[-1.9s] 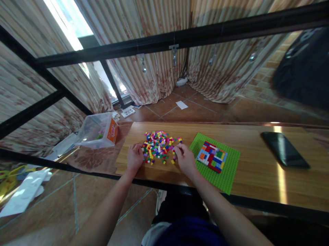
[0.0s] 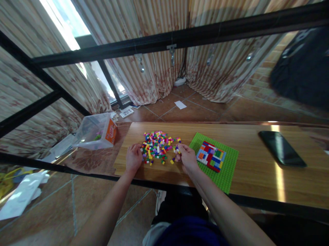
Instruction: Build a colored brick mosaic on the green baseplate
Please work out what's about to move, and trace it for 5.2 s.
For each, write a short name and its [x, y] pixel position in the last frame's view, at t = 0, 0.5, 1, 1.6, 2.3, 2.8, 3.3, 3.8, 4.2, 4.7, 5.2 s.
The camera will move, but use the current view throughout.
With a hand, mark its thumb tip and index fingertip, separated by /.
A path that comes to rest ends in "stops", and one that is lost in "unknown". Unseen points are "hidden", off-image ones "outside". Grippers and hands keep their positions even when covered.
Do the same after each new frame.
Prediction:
small pink brick: hidden hidden hidden hidden hidden hidden [169, 146] [166, 144] [169, 144] [186, 153] [225, 159]
right hand: [177, 143]/[177, 147] [175, 146]/[174, 145] [169, 148]/[170, 146] [162, 143]/[162, 141] [166, 142]/[166, 141] [167, 146]/[165, 145] [167, 147]/[168, 146] [167, 145]/[162, 144] [170, 144]/[165, 143] [186, 149]/[185, 150] [224, 160]/[222, 155]

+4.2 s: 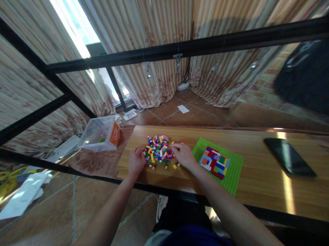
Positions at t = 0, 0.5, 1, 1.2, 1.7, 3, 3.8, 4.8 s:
small pink brick: [172, 148] [189, 158] [230, 166] [220, 163] [217, 158] [216, 157] [214, 157] hidden
right hand: [173, 148]/[168, 147] [189, 154]/[188, 155] [229, 167]/[226, 161] [221, 165]/[220, 160] [219, 162]/[215, 159] [217, 159]/[215, 157] [213, 159]/[214, 155] [177, 168]/[171, 166]

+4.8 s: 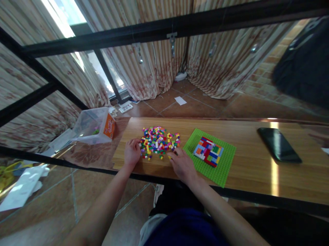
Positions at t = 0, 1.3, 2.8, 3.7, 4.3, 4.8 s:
small yellow brick: [170, 157] [210, 148] [209, 146] hidden hidden hidden
right hand: [172, 159]/[167, 157] [212, 150]/[208, 148] [212, 144]/[212, 147] [200, 149]/[199, 150] [163, 148]/[159, 146] [164, 149]/[162, 150]

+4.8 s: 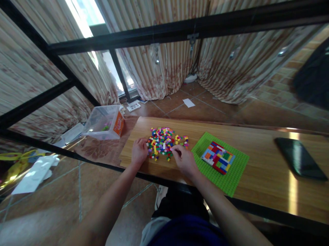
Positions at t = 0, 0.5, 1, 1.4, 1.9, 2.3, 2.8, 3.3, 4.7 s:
small pale brick: [171, 149] [179, 149] [178, 150] [178, 147] hidden hidden hidden hidden hidden
long white brick: [164, 146] [164, 146] [164, 146] [164, 146] [164, 146] [164, 144] [189, 154] [225, 162] [221, 153]
right hand: [172, 150]/[170, 151] [181, 151]/[180, 149] [177, 152]/[176, 152] [179, 148]/[176, 148] [168, 145]/[167, 143] [162, 147]/[163, 146] [189, 157]/[186, 149] [228, 165]/[224, 163] [222, 156]/[217, 160]

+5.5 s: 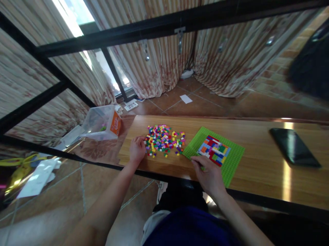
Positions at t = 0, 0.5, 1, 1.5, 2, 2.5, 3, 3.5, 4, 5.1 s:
long yellow brick: [153, 147] [153, 147] [153, 147] [169, 144] [172, 143] [176, 140] [174, 138] hidden hidden [172, 137]
right hand: [194, 161]/[190, 159] [162, 151]/[159, 148] [153, 148]/[153, 145] [168, 139]/[165, 139] [172, 140]/[171, 141] [171, 139]/[171, 138] [173, 137]/[170, 137] [170, 137]/[168, 138] [168, 140]/[165, 140] [172, 135]/[172, 136]

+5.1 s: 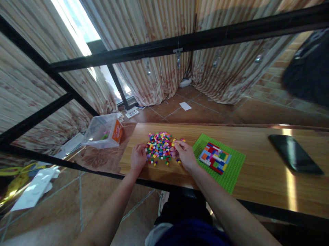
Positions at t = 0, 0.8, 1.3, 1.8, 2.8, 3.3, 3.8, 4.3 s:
long yellow brick: [173, 145] [191, 157] [222, 161] [218, 156] stops
right hand: [174, 143]/[173, 143] [193, 156]/[188, 156] [222, 163]/[219, 161] [218, 159]/[216, 159] [217, 156]/[216, 157] [227, 155]/[225, 154] [219, 158]/[218, 155] [222, 161]/[221, 157]

